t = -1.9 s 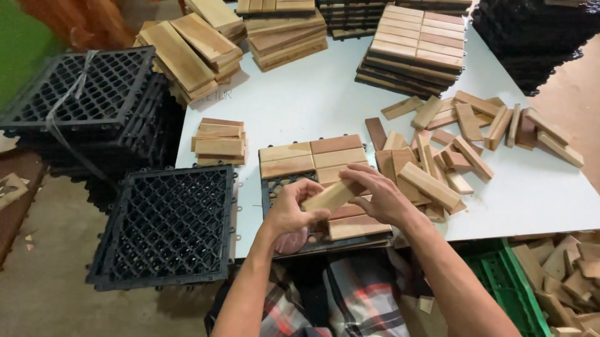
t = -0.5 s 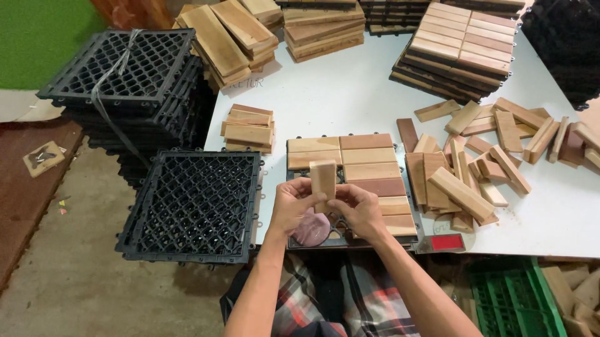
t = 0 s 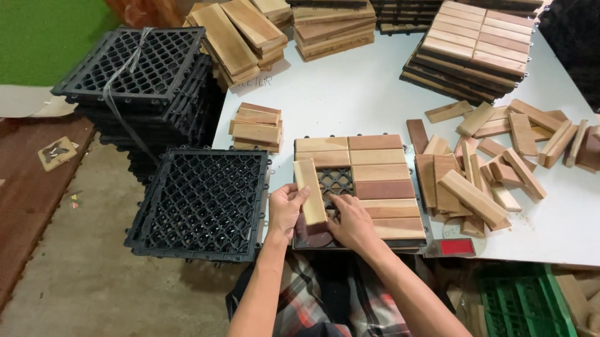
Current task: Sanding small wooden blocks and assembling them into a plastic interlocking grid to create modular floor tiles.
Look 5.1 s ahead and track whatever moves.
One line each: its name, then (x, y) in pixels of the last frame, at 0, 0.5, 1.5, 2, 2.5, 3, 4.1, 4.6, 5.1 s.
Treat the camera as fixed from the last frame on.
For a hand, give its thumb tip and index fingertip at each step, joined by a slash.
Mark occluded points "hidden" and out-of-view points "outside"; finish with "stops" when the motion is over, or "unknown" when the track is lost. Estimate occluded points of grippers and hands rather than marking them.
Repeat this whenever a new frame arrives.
light wooden slat: (310, 194) (307, 195) (322, 183) (337, 193) (311, 188) (315, 182) (322, 192) (320, 192) (331, 196)
round sandpaper disc: (315, 232) (330, 207) (342, 185) (350, 169) (346, 227) (333, 198) (367, 182) (360, 195) (362, 184)
left hand: (310, 188)/(308, 187) (301, 187)/(302, 188) (320, 168)/(327, 170) (333, 173)/(336, 170) (300, 169)/(307, 170) (313, 163)/(311, 163) (322, 175)/(327, 177) (320, 177)/(326, 181) (348, 193)/(334, 187)
right hand: (327, 221)/(330, 196) (325, 217)/(330, 196) (329, 218)/(320, 192) (350, 169)/(346, 145) (354, 212)/(342, 195) (335, 212)/(322, 194) (374, 182)/(362, 167) (376, 193)/(365, 181) (370, 175)/(358, 175)

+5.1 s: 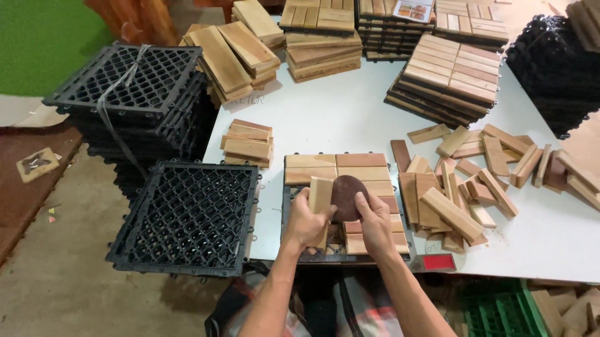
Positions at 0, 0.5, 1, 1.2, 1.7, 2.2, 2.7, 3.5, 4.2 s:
light wooden slat: (319, 210) (316, 215) (332, 217) (319, 203) (318, 202) (315, 202) (339, 227) (311, 202) (307, 194)
round sandpaper disc: (349, 198) (354, 195) (341, 182) (327, 197) hidden hidden hidden (356, 202) (344, 201)
left hand: (335, 207)/(322, 201) (339, 202)/(324, 203) (332, 197)/(332, 200) (316, 185)/(318, 187) (317, 182)/(318, 184) (311, 181)/(318, 187) (337, 198)/(344, 194) (303, 180)/(308, 185) (317, 184)/(307, 181)
right hand: (357, 190)/(345, 190) (353, 191)/(355, 168) (339, 178)/(340, 155) (323, 206)/(327, 179) (325, 214)/(327, 186) (321, 222)/(323, 191) (335, 177)/(337, 151) (366, 197)/(361, 171) (330, 194)/(342, 176)

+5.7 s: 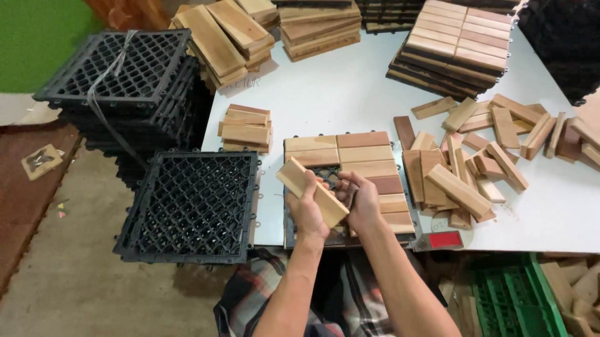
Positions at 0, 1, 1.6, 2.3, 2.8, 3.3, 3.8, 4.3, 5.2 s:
light wooden slat: (313, 192) (318, 185) (327, 190) (307, 186) (339, 221) (309, 193) (329, 196) (309, 196) (307, 191)
round sandpaper disc: (352, 197) (357, 190) hidden hidden (344, 185) (347, 209) (351, 233) (347, 249) (336, 217)
left hand: (309, 169)/(312, 180) (308, 159)/(318, 176) (317, 159)/(334, 172) (290, 166)/(308, 179) (330, 188)/(342, 212) (296, 166)/(314, 176) (339, 198)/(329, 186) (306, 191)/(304, 189) (305, 198)/(303, 183)
right hand: (351, 173)/(342, 176) (360, 156)/(343, 148) (339, 177)/(349, 156) (324, 199)/(332, 177) (348, 152)/(363, 136) (358, 189)/(341, 177) (336, 198)/(337, 199) (333, 226)/(326, 212) (327, 190)/(329, 171)

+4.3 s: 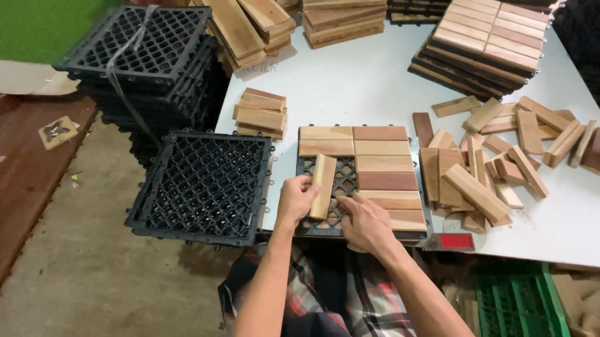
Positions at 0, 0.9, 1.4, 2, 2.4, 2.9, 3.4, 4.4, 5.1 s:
light wooden slat: (322, 187) (321, 182) (330, 183) (321, 184) (320, 186) (319, 190) (314, 180) (315, 190) (338, 201)
round sandpaper disc: (357, 243) (349, 210) (351, 201) (347, 205) (354, 206) (353, 191) (361, 200) (348, 207) (378, 212)
left hand: (320, 182)/(317, 180) (319, 189)/(317, 174) (324, 180)/(317, 162) (333, 165)/(320, 181) (311, 160)/(319, 177) (306, 158)/(315, 178) (292, 155)/(308, 170) (292, 159)/(312, 176) (350, 185)/(348, 188)
right hand: (345, 219)/(339, 205) (342, 183)/(346, 164) (363, 172)/(363, 167) (339, 169)/(344, 175) (352, 178)/(354, 174) (349, 173)/(351, 168) (363, 169)/(364, 169) (349, 179)/(354, 170) (377, 199)/(369, 166)

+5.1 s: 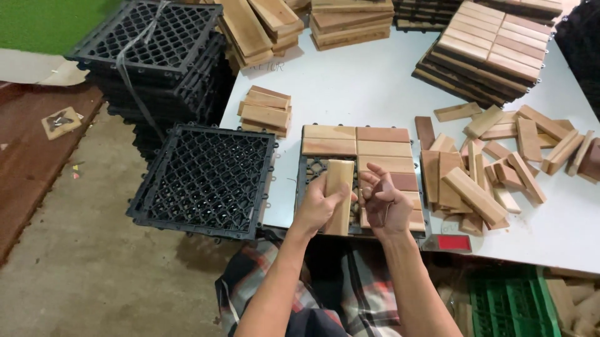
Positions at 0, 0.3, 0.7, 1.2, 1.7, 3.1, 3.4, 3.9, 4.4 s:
light wooden slat: (338, 197) (343, 207) (342, 213) (337, 194) (352, 172) (329, 182) (328, 182) (328, 184) (330, 190)
round sandpaper disc: (377, 210) (372, 189) (385, 183) (399, 175) hidden (376, 184) (374, 185) (367, 180) (373, 176)
left hand: (351, 181)/(349, 185) (353, 181)/(343, 183) (351, 183)/(359, 187) (324, 170)/(340, 170) (327, 182)/(303, 146) (338, 186)/(339, 183) (351, 189)/(338, 178) (346, 185)/(335, 174) (349, 188)/(340, 184)
right hand: (377, 196)/(370, 164) (367, 180)/(372, 152) (364, 164)/(361, 135) (393, 174)/(403, 156) (364, 199)/(382, 168) (347, 207)/(367, 182) (354, 205)/(372, 175) (369, 178)/(366, 160) (354, 175)/(353, 163)

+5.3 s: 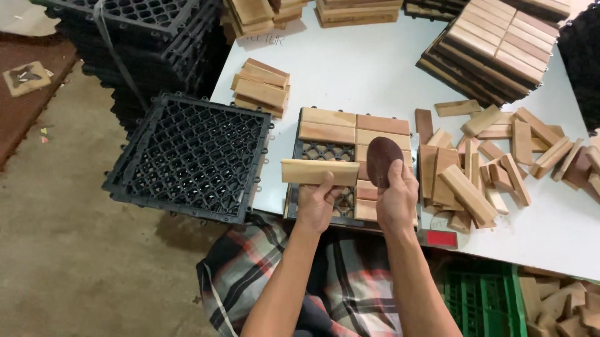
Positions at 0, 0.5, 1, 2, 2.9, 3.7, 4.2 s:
light wooden slat: (320, 172) (333, 178) (329, 178) (328, 163) (328, 147) (324, 147) (321, 147)
round sandpaper disc: (383, 162) (393, 171) (397, 173) (403, 178) (403, 178) (403, 178) hidden
left hand: (332, 173)/(327, 161) (350, 177)/(350, 167) (326, 174)/(339, 167) (313, 167)/(295, 145) (334, 164)/(325, 133) (355, 141)/(344, 114) (351, 155)/(340, 126)
right hand: (401, 165)/(392, 153) (403, 169)/(395, 156) (380, 182)/(386, 167) (344, 181)/(354, 155) (329, 163)/(348, 138) (348, 153)/(363, 140) (375, 175)/(399, 160)

